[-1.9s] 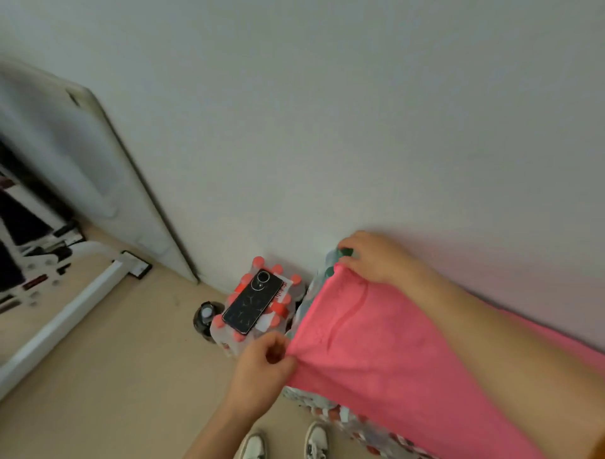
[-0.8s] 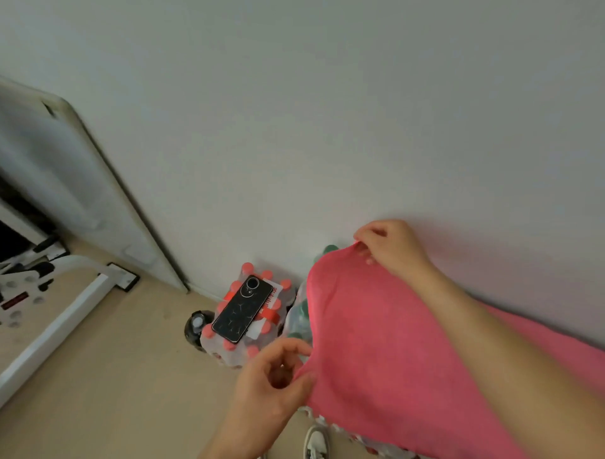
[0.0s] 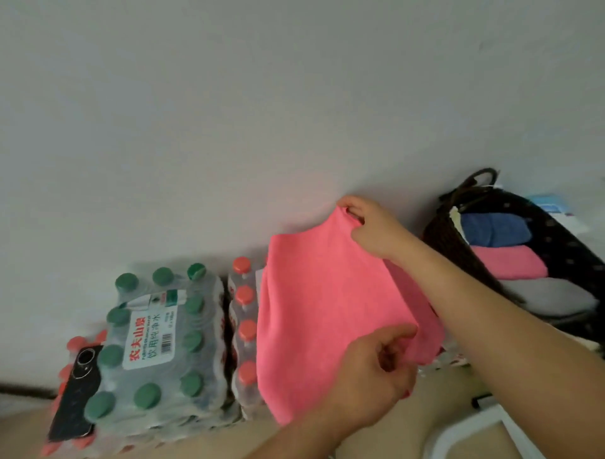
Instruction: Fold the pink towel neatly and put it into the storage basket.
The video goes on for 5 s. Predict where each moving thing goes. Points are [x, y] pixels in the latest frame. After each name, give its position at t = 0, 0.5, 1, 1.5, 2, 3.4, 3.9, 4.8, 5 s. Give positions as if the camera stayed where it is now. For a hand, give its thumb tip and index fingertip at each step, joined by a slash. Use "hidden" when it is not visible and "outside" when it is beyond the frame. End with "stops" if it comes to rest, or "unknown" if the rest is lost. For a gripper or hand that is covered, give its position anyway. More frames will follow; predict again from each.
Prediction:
pink towel: [326, 317] [358, 326] [357, 317] [359, 313] [357, 309] [328, 329] outside [251, 304] [259, 326]
left hand: [410, 364]/[419, 330] [374, 262]/[385, 257] [386, 237]/[383, 236] [394, 235]/[388, 229] [381, 239]/[386, 237] [240, 220]/[242, 219] outside [140, 351]/[139, 346] [167, 380]/[166, 385]
right hand: [357, 234]/[335, 211] [403, 273]/[397, 250] [395, 251]/[394, 242] [393, 248]/[390, 236] [391, 248]/[386, 240] [391, 314]/[391, 312] outside/[438, 392] [362, 305]/[369, 320] [354, 352]/[357, 356]

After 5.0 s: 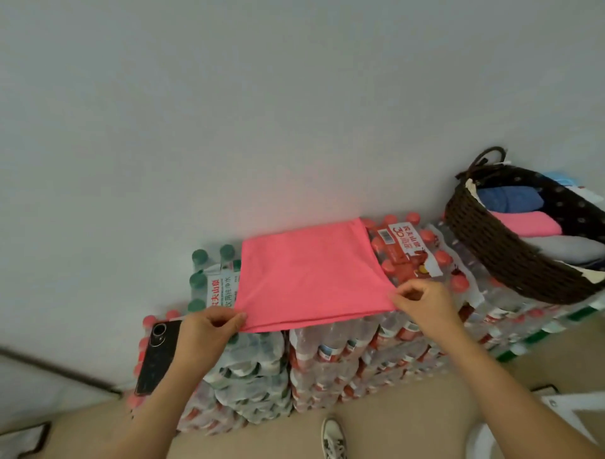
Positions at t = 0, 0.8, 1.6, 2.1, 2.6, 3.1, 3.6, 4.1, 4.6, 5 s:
pink towel: [312, 276] [312, 284] [310, 290] [311, 291] [310, 284] [308, 284] [310, 282] [297, 245] [303, 263] [304, 267]
left hand: [244, 318]/[246, 317] [240, 336]/[239, 327] [235, 234]/[241, 246] [240, 242]/[246, 241] [236, 235]/[238, 232] [233, 235]/[233, 233] [231, 233]/[232, 228] [224, 221]/[222, 213] [242, 295]/[240, 290] [247, 313]/[248, 304]
right hand: [391, 300]/[394, 300] [396, 309]/[400, 300] [358, 218]/[358, 223] [348, 220]/[352, 226] [348, 218]/[347, 220] [349, 218]/[352, 213] [353, 217]/[352, 211] [359, 210]/[359, 201] [380, 263]/[375, 260] [383, 279]/[377, 275]

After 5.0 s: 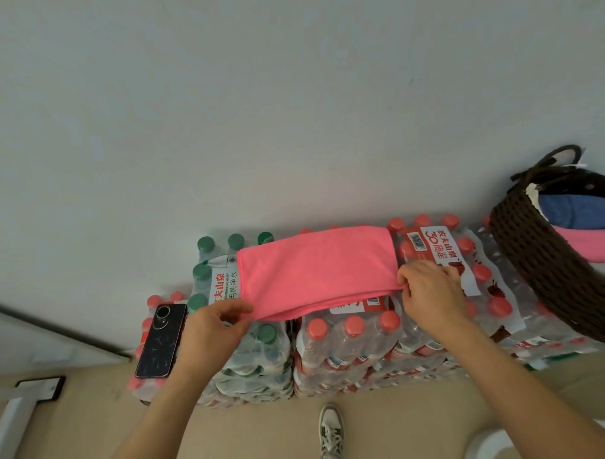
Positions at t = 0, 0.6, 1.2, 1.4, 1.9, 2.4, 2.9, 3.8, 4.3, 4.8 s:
pink towel: [320, 270] [319, 268] [319, 268] [320, 270] [309, 296] [294, 284] [298, 286] [286, 284] [267, 294] [283, 286]
left hand: [252, 317]/[254, 309] [264, 313]/[260, 315] [244, 309]/[262, 299] [258, 312]/[252, 309] [219, 261]/[227, 242] [238, 291]/[220, 288] [224, 299]/[220, 285] [200, 294]/[200, 275] [180, 309]/[193, 293] [206, 294]/[217, 299]
right hand: [409, 291]/[403, 287] [387, 303]/[376, 279] [387, 298]/[381, 281] [392, 281]/[390, 276] [372, 261]/[365, 254] [348, 260]/[352, 235] [322, 289]/[325, 253] [233, 308]/[227, 267] [173, 386]/[190, 311] [216, 340]/[222, 291]

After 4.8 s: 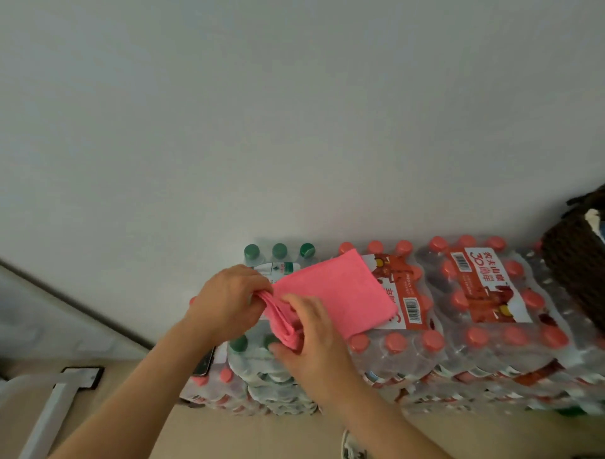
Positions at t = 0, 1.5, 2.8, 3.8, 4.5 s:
pink towel: [331, 295] [347, 303] [344, 305] [390, 302] [385, 307]
left hand: [260, 297]/[268, 302] [361, 265]/[372, 252] [360, 266]/[363, 262] [369, 342]/[369, 320] [349, 274]/[365, 265]
right hand: [267, 341]/[276, 295] [378, 293]/[387, 302] [365, 300]/[383, 296] [426, 359]/[407, 314] [399, 322]/[392, 280]

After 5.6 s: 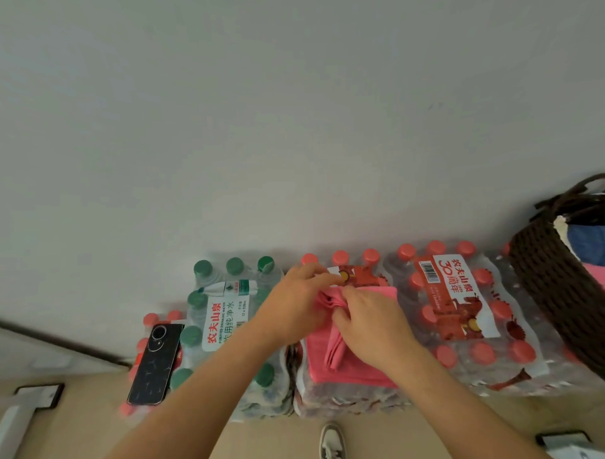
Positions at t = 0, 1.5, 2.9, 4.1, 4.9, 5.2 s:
pink towel: [333, 341] [351, 322] [350, 294] [343, 323] [576, 236] outside
left hand: [323, 306]/[341, 284] [337, 355]/[328, 345] [319, 298]/[319, 288] [329, 340]/[320, 311] [551, 231]/[555, 204] outside
right hand: [335, 299]/[340, 301] [391, 344]/[377, 328] [372, 280]/[358, 264] [363, 339]/[360, 297] outside outside

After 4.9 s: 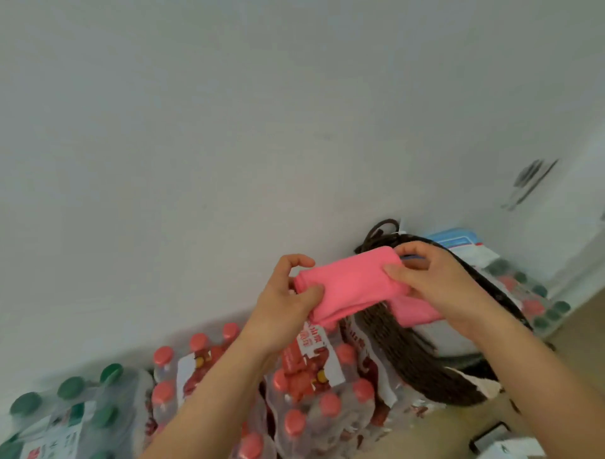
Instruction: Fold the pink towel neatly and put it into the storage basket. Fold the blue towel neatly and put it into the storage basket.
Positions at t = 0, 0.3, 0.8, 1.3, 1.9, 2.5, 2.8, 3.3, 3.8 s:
pink towel: [350, 284] [405, 275] [401, 292] [404, 288] [407, 284] [395, 287] [406, 281] [410, 265] [410, 265]
left hand: [321, 288]/[318, 266] [394, 269]/[395, 251] [400, 290]/[407, 281] [424, 284]/[419, 270] [403, 294]/[412, 277] [417, 306]/[405, 299] [419, 284]/[409, 276] outside unknown
right hand: [382, 271]/[385, 259] [440, 261]/[446, 251] [437, 274]/[435, 273] [457, 287]/[458, 288] [460, 285]/[452, 285] [438, 296]/[428, 276] [450, 286]/[438, 265] outside unknown

